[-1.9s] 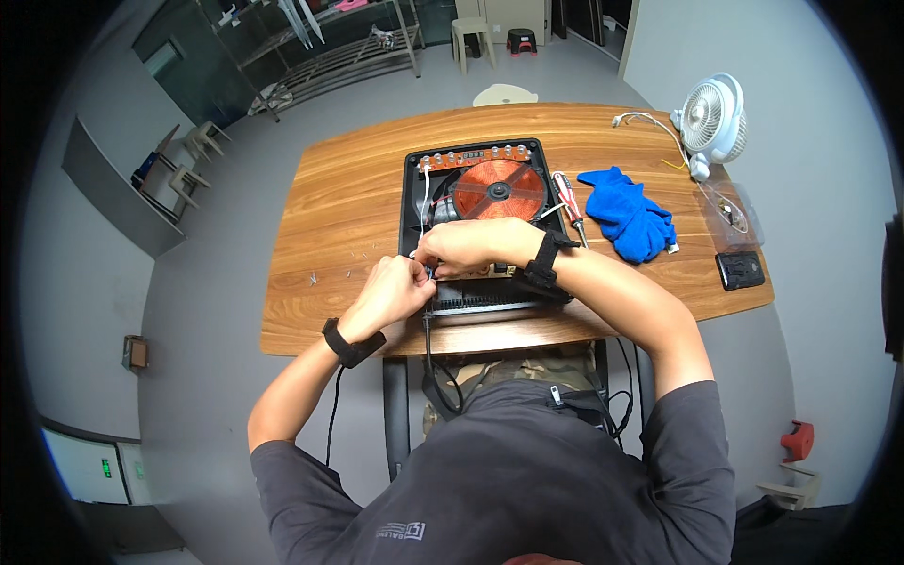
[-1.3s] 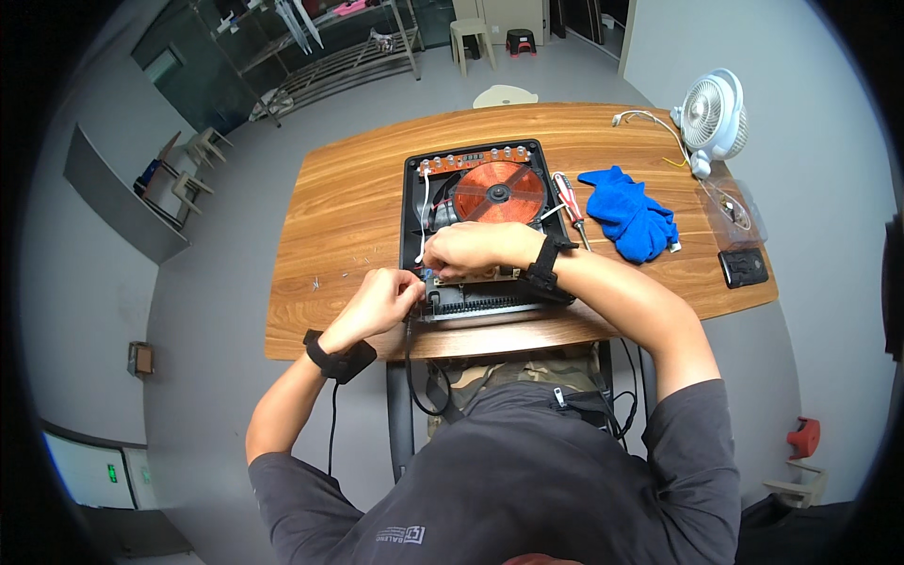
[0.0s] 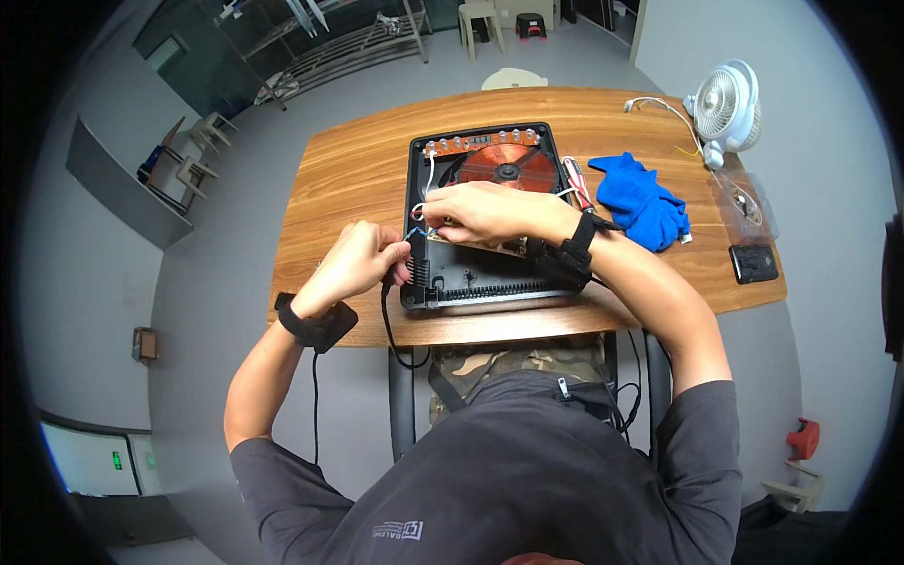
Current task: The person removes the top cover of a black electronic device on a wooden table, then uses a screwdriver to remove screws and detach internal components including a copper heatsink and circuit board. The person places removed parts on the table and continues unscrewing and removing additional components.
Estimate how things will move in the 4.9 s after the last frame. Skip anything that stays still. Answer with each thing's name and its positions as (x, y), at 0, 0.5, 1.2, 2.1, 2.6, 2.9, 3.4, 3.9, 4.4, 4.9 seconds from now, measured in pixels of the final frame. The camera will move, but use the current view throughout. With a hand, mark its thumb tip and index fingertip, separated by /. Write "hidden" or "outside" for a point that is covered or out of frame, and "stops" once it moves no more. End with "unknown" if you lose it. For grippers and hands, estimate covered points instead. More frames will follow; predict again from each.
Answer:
black power cord: (386, 299) (384, 308) (385, 309) (371, 307) (390, 334) (382, 326) (395, 310) (390, 328) (386, 308) (382, 318)
left hand: (407, 244)/(404, 265) (412, 252)/(419, 272) (413, 268)/(406, 266) (393, 270)/(394, 290) (412, 301)/(396, 290) (398, 285)/(394, 278) (406, 285)/(413, 290) (408, 297)/(391, 286) (397, 281)/(407, 295) (407, 289)/(390, 281)
right hand: (444, 236)/(437, 225) (447, 252)/(435, 242) (422, 262)/(424, 256) (426, 259)/(427, 249) (426, 261)/(432, 255) (426, 260)/(431, 253) (430, 259)/(426, 251) (428, 258)/(429, 252) (443, 261)/(435, 251) (437, 250)/(430, 236)

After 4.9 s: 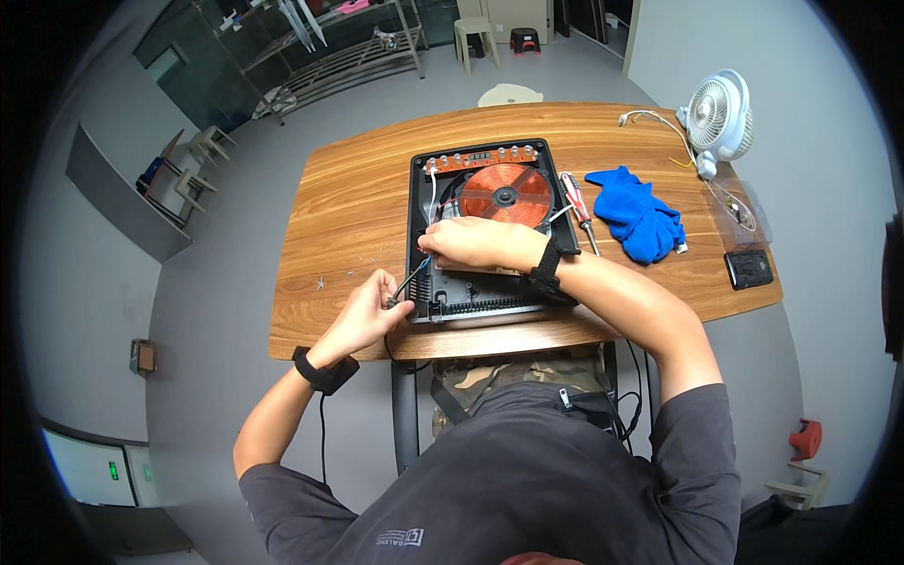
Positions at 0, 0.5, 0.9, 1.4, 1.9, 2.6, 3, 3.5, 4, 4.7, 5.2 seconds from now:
black power cord: (387, 332) (384, 328) (389, 324) (385, 326) (435, 335) stops
left hand: (411, 304)/(394, 296) (400, 296)/(394, 304) (396, 286)/(409, 301) (401, 291)/(406, 309) (415, 289)/(402, 291) (430, 248)/(425, 244) (436, 258)/(434, 253) (438, 259)/(438, 254) (437, 255)/(435, 253) (429, 241)/(426, 239) (430, 267)/(429, 257)
right hand: (440, 265)/(433, 251) (443, 266)/(437, 252) (432, 274)/(430, 257) (449, 280)/(424, 259) (493, 243)/(488, 228) (467, 272)/(460, 261) (463, 271)/(465, 261) (463, 270)/(469, 261) stops

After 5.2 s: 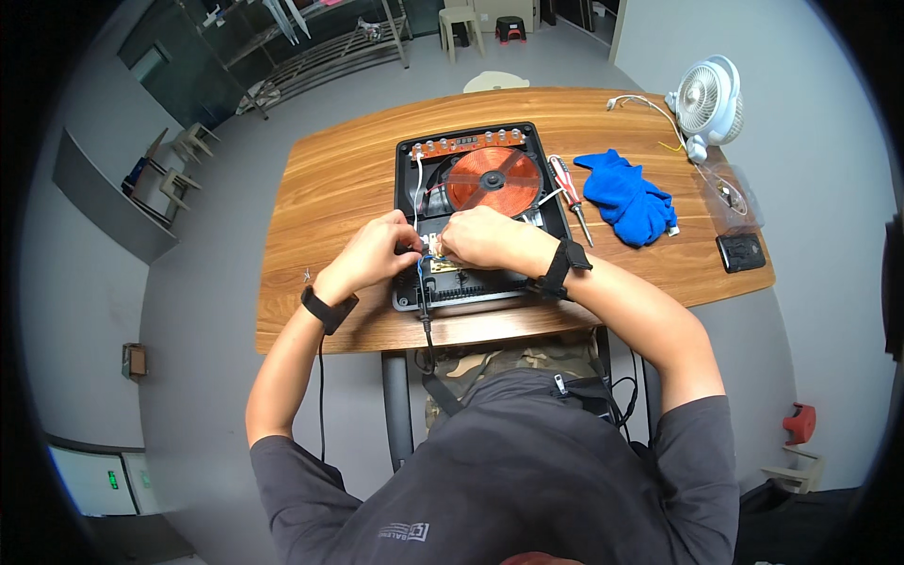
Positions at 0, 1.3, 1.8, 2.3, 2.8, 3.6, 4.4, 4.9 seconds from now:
round copper coil: (493, 181) (493, 181) (493, 181) (490, 181) (487, 184) (492, 180) (463, 134) (307, 192)
circuit board with heatsink: (449, 261) (449, 261) (449, 261) (489, 249) (492, 247) (497, 247) (458, 229) (317, 275)
black power cord: (427, 323) (427, 323) (427, 323) (427, 323) (427, 323) (427, 323) (403, 318) (310, 341)
left hand: (418, 254)/(416, 244) (418, 244)/(415, 238) (421, 250)/(422, 238) (470, 271)/(473, 236) (471, 272)/(476, 234) (470, 268)/(476, 236) (427, 251)/(433, 214) (304, 299)/(305, 268)
right hand: (449, 255)/(460, 251) (453, 252)/(460, 252) (462, 258)/(452, 252) (498, 218)/(469, 155) (490, 231)/(463, 168) (503, 150)/(522, 155) (493, 92)/(496, 107) (340, 148)/(357, 161)

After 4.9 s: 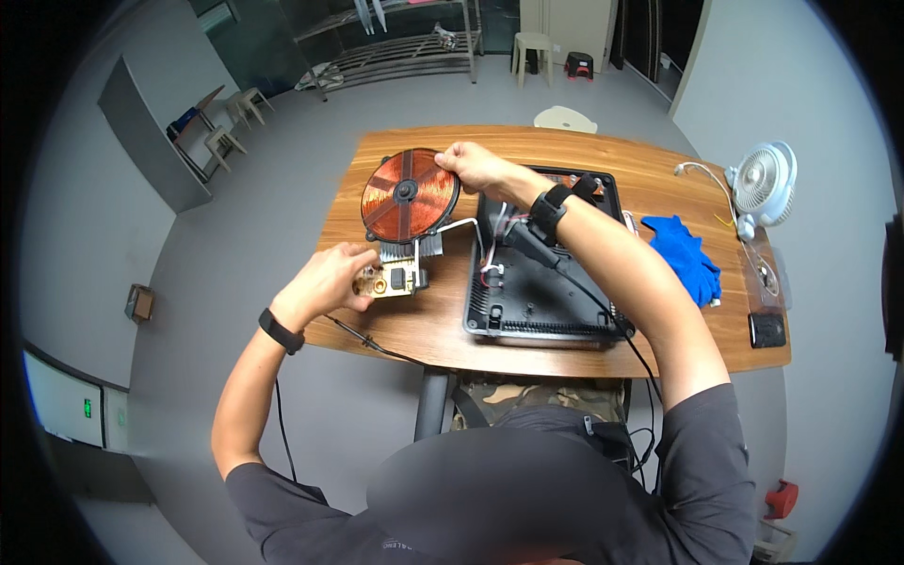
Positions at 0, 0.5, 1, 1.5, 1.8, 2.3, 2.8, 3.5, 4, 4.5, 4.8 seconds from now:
round copper coil: (407, 192) (374, 228) (383, 241) (384, 243) (399, 238) stops
circuit board with heatsink: (390, 277) (376, 302) (382, 308) (383, 308) (392, 299) (363, 295) stops
red and white screwdriver: (637, 250) (637, 250) (637, 250) (637, 250) (637, 250) (637, 250) (637, 250) (630, 254) (669, 172) (638, 172) (635, 173)
left hand: (366, 296)/(373, 265) (363, 320)/(366, 292) (364, 324)/(371, 298) (365, 325)/(367, 297) (377, 296)/(377, 279) (472, 257)/(473, 247) (504, 225)/(505, 215) (561, 225)/(570, 215) stops
right hand: (432, 153)/(447, 172) (404, 198)/(409, 208) (412, 213)/(420, 225) (410, 228)/(420, 238) (424, 212)/(425, 220) (553, 185)/(553, 188) (626, 215)/(633, 217) (611, 231)/(627, 233) (654, 151)/(668, 141) (614, 159)/(626, 139) (611, 161)/(624, 143)

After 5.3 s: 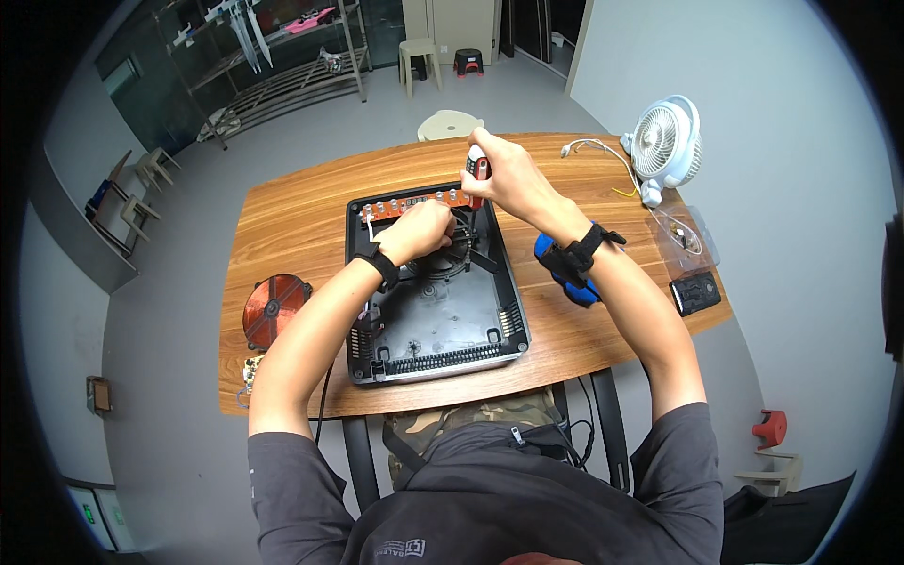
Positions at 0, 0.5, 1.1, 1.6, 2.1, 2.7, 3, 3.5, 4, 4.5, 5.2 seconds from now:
left hand: (444, 243)/(443, 234) (444, 241)/(444, 234) (444, 243)/(444, 235) (443, 244)/(444, 235) (469, 220)/(468, 198) (488, 200)/(478, 187) (483, 203)/(475, 188) (482, 198)/(476, 184) (486, 208)/(471, 193) stops
right hand: (464, 172)/(477, 151) (466, 171)/(481, 150) (455, 172)/(481, 158) (466, 167)/(479, 160) (458, 173)/(462, 165) (466, 158)/(486, 150) (461, 172)/(465, 157) (479, 158)/(480, 145) (458, 163)/(477, 151) stops

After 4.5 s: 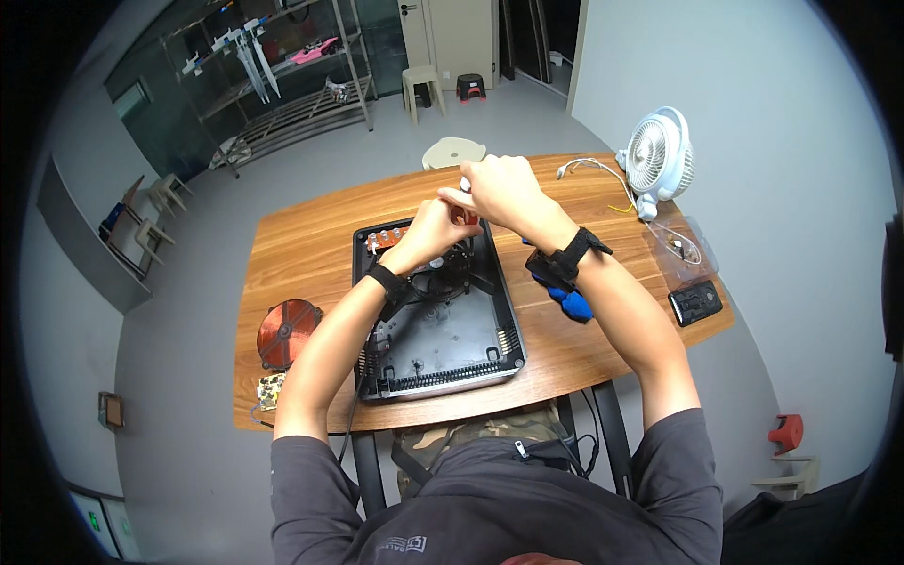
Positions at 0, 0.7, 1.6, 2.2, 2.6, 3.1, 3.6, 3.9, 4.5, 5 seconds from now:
red and white screwdriver: (469, 208) (462, 209) (465, 199) (460, 199) (434, 205) (417, 212) (423, 210) (397, 213) (388, 218) (386, 219)
left hand: (477, 230)/(467, 221) (477, 234)/(463, 222) (482, 229)/(469, 216) (452, 261)/(450, 251) (423, 263)/(418, 259) (331, 293)/(328, 285) (326, 289)/(325, 279) (347, 256)/(348, 251) (385, 257)/(387, 236) (393, 242)/(392, 235)
right hand: (454, 191)/(473, 182) (447, 191)/(470, 183) (451, 197)/(470, 177) (443, 179)/(470, 165) (421, 181)/(446, 169) (396, 194)/(424, 175) (404, 193)/(431, 175) (378, 192)/(405, 177) (364, 201)/(390, 180) (362, 211)/(386, 190)

